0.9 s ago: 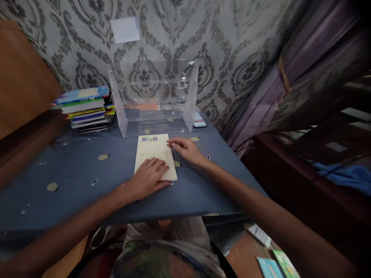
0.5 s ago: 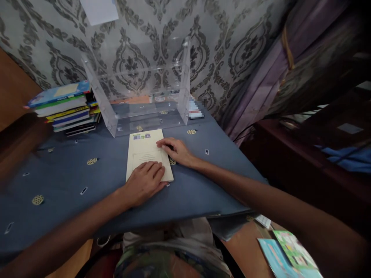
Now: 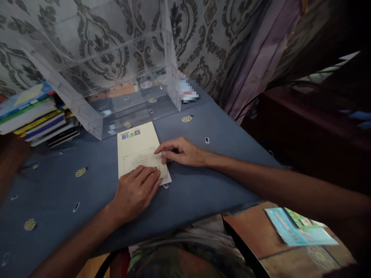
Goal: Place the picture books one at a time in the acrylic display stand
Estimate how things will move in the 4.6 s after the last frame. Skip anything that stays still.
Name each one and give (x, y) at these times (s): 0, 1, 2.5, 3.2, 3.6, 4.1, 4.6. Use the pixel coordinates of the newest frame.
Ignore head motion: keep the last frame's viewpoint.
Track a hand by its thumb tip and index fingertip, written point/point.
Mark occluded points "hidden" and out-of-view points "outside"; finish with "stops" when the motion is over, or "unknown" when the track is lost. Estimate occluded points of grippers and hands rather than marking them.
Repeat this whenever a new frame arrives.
left hand: (160, 178)/(163, 174) (162, 180)/(161, 178) (116, 141)/(123, 138) (119, 142)/(125, 138) (131, 138)/(138, 132) (145, 132)/(153, 126) (145, 131)/(153, 126)
right hand: (162, 154)/(153, 156) (169, 176)/(168, 182) (166, 170)/(160, 175) (146, 148)/(139, 138) (146, 148)/(141, 136) (153, 135)/(149, 125) (153, 137)/(147, 127)

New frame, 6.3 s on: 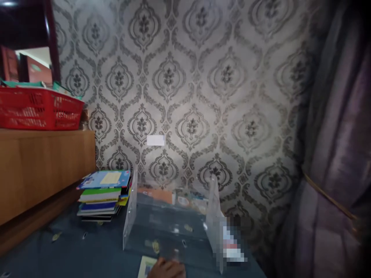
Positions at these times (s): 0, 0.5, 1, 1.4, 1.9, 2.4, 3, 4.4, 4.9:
left hand: outside/(188, 275) outside/(184, 272) outside/(180, 271) outside/(179, 271) outside outside outside outside outside

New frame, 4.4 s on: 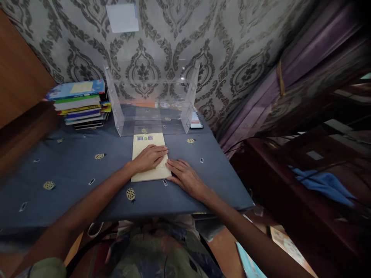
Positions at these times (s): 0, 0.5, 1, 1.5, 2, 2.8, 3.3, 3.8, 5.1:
cream and green picture book: (150, 157) (150, 157) (150, 157) (150, 157) (150, 157) (150, 157) (150, 157) (150, 157) (153, 181)
left hand: (163, 157)/(169, 153) (164, 168)/(172, 164) (166, 178)/(173, 173) (164, 188)/(171, 176) (139, 194)/(147, 179) (135, 193)/(144, 179) (136, 192)/(143, 179) (137, 191)/(143, 179) (144, 221)/(144, 199)
right hand: (167, 177)/(161, 166) (167, 177)/(165, 174) (171, 183)/(163, 179) (176, 187)/(164, 177) (177, 188)/(165, 179) (135, 176)/(129, 166) (137, 144)/(132, 139) (147, 143)/(141, 138) (167, 222)/(161, 188)

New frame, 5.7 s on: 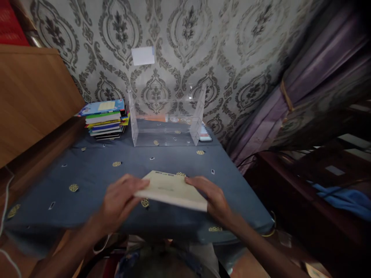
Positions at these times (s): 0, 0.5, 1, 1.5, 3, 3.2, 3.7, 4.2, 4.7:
cream and green picture book: (171, 189) (165, 164) (165, 170) stops
left hand: (139, 192)/(151, 181) (149, 140)/(149, 139) (150, 155)/(153, 153) (149, 156)/(152, 152) (177, 182)/(187, 179) (178, 191)/(190, 189) (172, 173)/(178, 175) (156, 158)/(167, 163) (167, 167)/(172, 171)
right hand: (192, 192)/(184, 183) (177, 164)/(180, 171) (170, 167)/(171, 163) (145, 159)/(147, 149) (173, 150)/(167, 146) (172, 150)/(168, 146) (178, 175)/(172, 163) (139, 216)/(140, 193) (174, 212)/(170, 191)

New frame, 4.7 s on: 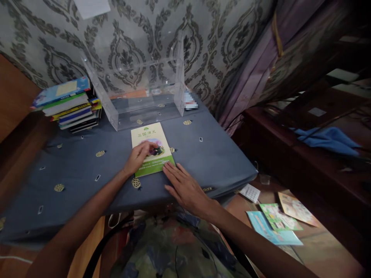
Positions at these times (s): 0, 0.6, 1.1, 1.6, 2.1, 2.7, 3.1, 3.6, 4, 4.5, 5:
cream and green picture book: (151, 148) (151, 148) (142, 151) (142, 149) (146, 149) (144, 150) (146, 154) (165, 127) (154, 39) outside outside
left hand: (150, 146)/(158, 148) (157, 148)/(159, 141) (161, 149)/(156, 144) (156, 141)/(154, 146) (151, 138)/(151, 145) (141, 139)/(137, 137) (138, 137)/(138, 140) (149, 121)/(151, 119) (131, 36)/(137, 49) outside outside
right hand: (166, 186)/(158, 168) (163, 190)/(158, 171) (154, 183)/(147, 184) (171, 132)/(170, 130) (167, 136)/(166, 135) (168, 142)/(164, 139) (167, 147)/(165, 138) (179, 122)/(176, 123) (177, 33)/(178, 42) outside outside

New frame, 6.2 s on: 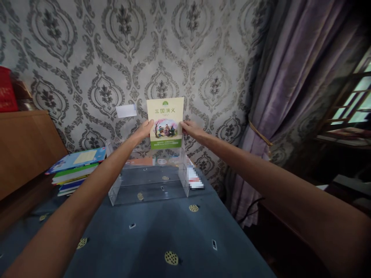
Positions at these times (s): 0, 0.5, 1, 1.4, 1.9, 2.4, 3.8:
blue book with pale yellow label: (79, 159) (79, 159) (79, 159) (79, 159) (74, 160) (61, 173) outside
left hand: (154, 120)/(158, 123) (157, 121)/(157, 121) (148, 125)/(144, 121) (86, 151)/(82, 151) (104, 158)/(95, 160) (80, 180)/(79, 173) (86, 277)/(93, 242)

